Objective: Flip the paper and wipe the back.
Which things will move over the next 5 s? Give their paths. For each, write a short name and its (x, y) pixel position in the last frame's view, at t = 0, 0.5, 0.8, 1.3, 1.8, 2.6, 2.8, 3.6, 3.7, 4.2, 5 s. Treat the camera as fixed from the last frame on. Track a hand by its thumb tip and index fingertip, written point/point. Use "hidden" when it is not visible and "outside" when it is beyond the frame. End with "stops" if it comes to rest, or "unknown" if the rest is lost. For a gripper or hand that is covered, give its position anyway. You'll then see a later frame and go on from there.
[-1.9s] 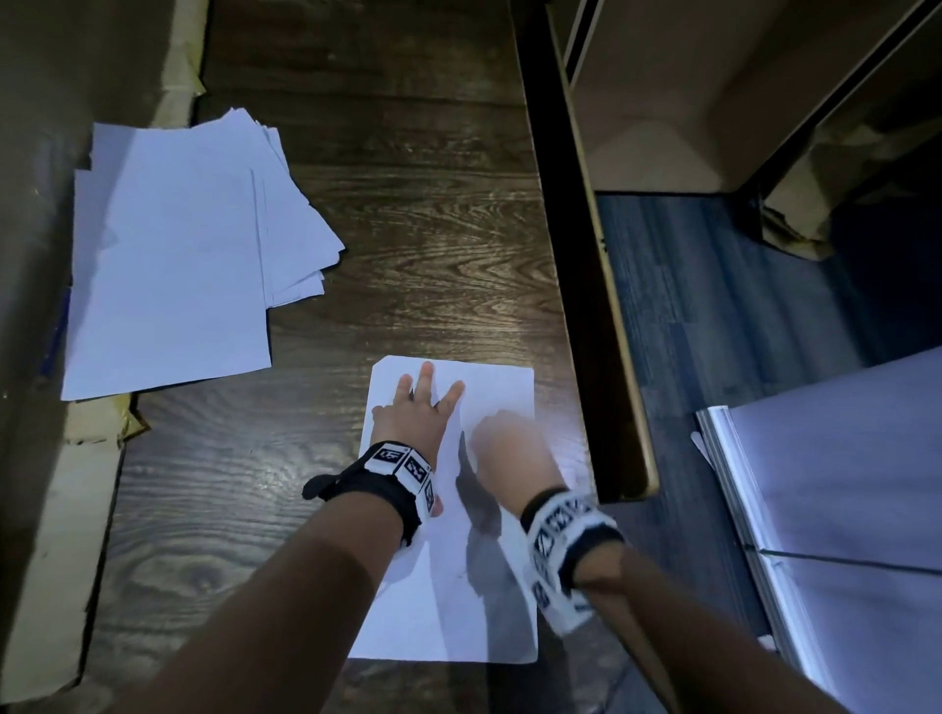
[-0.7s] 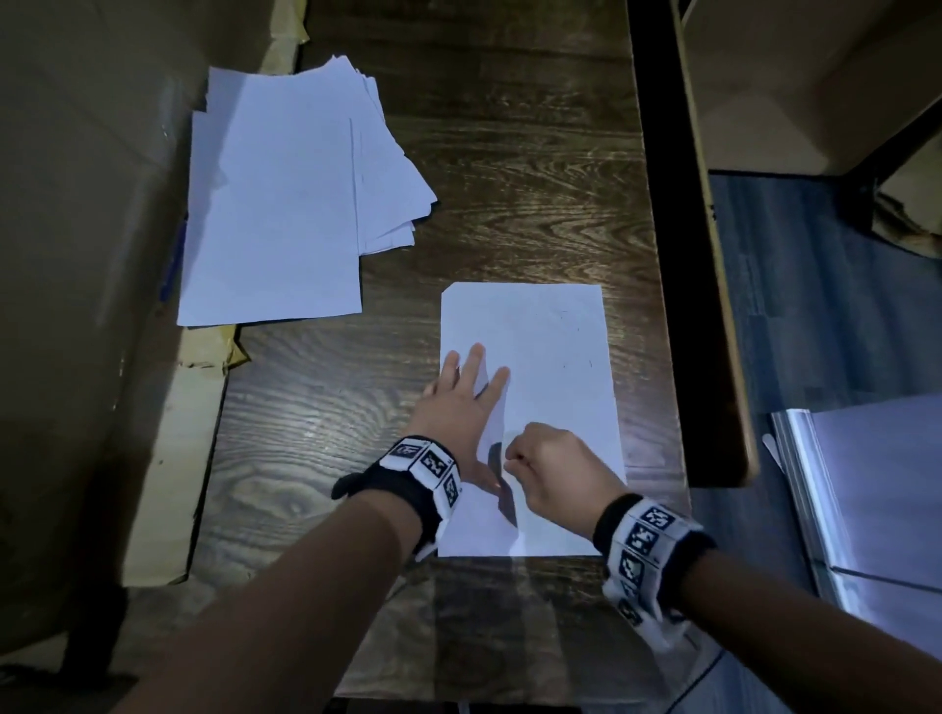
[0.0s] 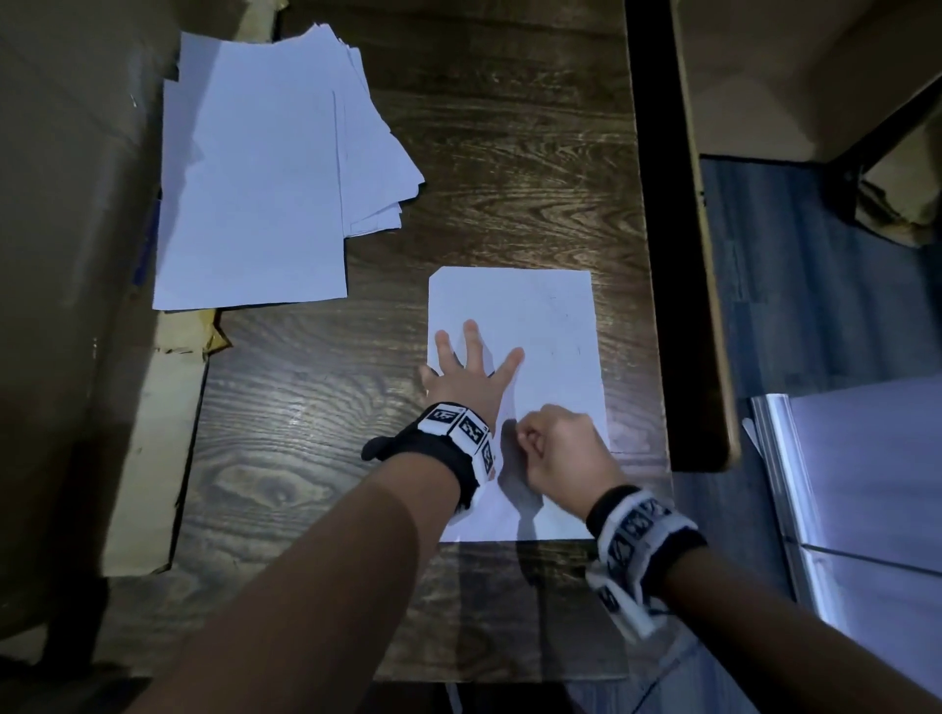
small white triangular eraser: (514, 440) (528, 433) (524, 362) (526, 368) (528, 374) (550, 347) (544, 348) (540, 345) (543, 299) (546, 293) (543, 325)
left hand: (480, 446)/(515, 347) (496, 462)/(513, 333) (497, 471)/(515, 332) (496, 463)/(513, 327) (491, 447)/(512, 327) (548, 419)/(517, 322) (548, 419)/(529, 311) (533, 386)/(527, 289) (533, 403)/(526, 290) (528, 409)/(526, 288) (526, 408)/(526, 287)
right hand: (524, 436)/(527, 449) (532, 431)/(530, 436) (530, 360)/(527, 368) (536, 383)/(534, 394) (535, 378)/(536, 389) (555, 352)/(553, 347) (549, 352)/(547, 354) (549, 351)/(545, 361) (548, 299)/(545, 308) (551, 295)/(544, 300) (550, 316)/(544, 325)

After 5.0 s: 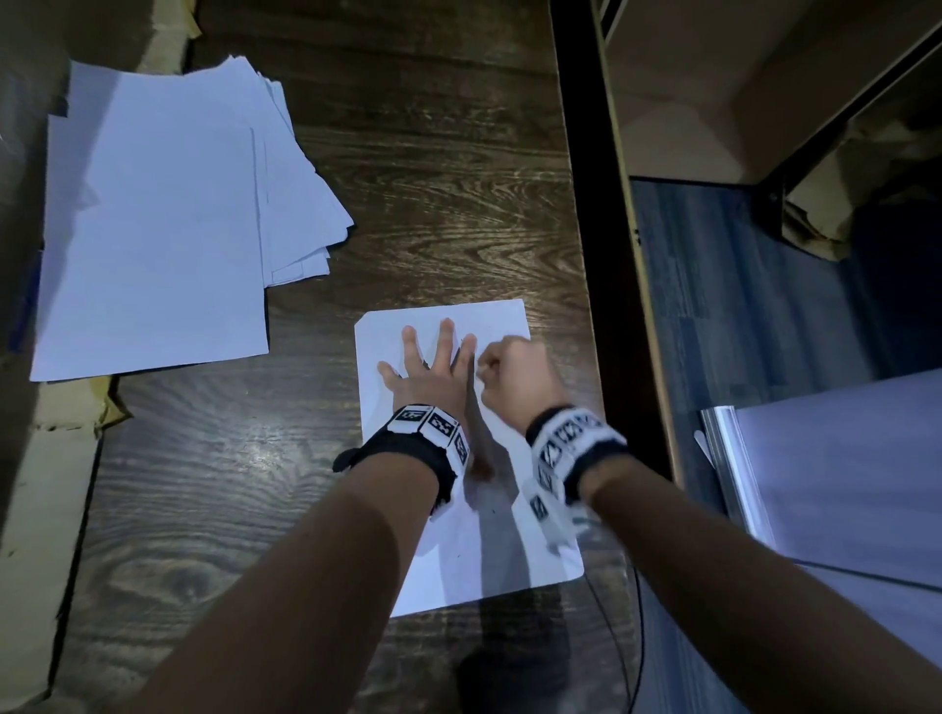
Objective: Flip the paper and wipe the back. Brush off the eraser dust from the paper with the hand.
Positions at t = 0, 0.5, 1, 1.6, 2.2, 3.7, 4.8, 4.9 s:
white paper sheet with clipped corner: (461, 446) (461, 446) (461, 446) (461, 446) (461, 446) (491, 708) outside outside
small white triangular eraser: (477, 381) (473, 405) (444, 413) (446, 364) (453, 397) (425, 315) stops
left hand: (469, 464)/(464, 334) (468, 479)/(441, 351) (450, 462)/(438, 340) (446, 467)/(424, 338) (430, 521)/(417, 378) (385, 678)/(400, 505) (378, 713)/(427, 520) (378, 713)/(425, 521)
right hand: (489, 366)/(484, 374) (488, 410)/(477, 414) (455, 422)/(453, 424) (453, 366)/(448, 373) (458, 402)/(448, 403) (566, 626)/(602, 573) (467, 633)/(489, 568) (572, 632)/(598, 577)

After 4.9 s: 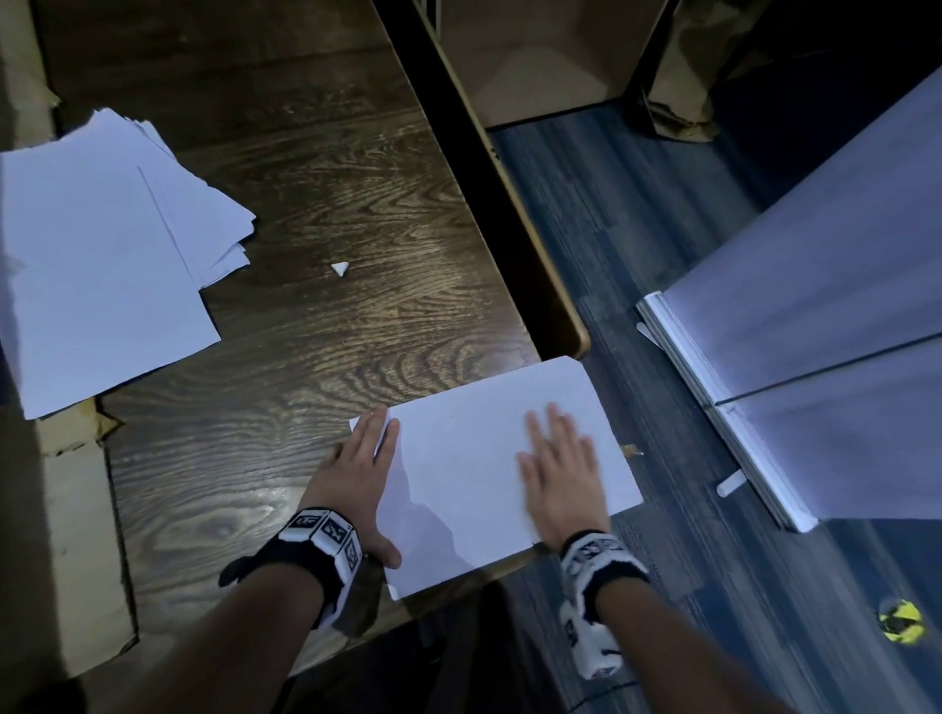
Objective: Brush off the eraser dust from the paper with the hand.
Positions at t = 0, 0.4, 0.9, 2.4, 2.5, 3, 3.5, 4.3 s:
white paper sheet with clipped corner: (492, 476) (499, 477) (497, 476) (501, 470) (501, 470) (512, 464) (519, 458) (506, 468)
left hand: (402, 560)/(391, 416) (405, 553)/(387, 415) (401, 557)/(388, 416) (407, 557)/(365, 410) (406, 559)/(365, 411) (403, 563)/(397, 412) (410, 556)/(419, 405) (425, 521)/(462, 419)
right hand: (529, 455)/(539, 412) (424, 496)/(415, 451) (480, 459)/(478, 418) (479, 458)/(475, 414) (562, 440)/(568, 401) (539, 451)/(539, 409) (477, 456)/(478, 406) (552, 424)/(569, 384)

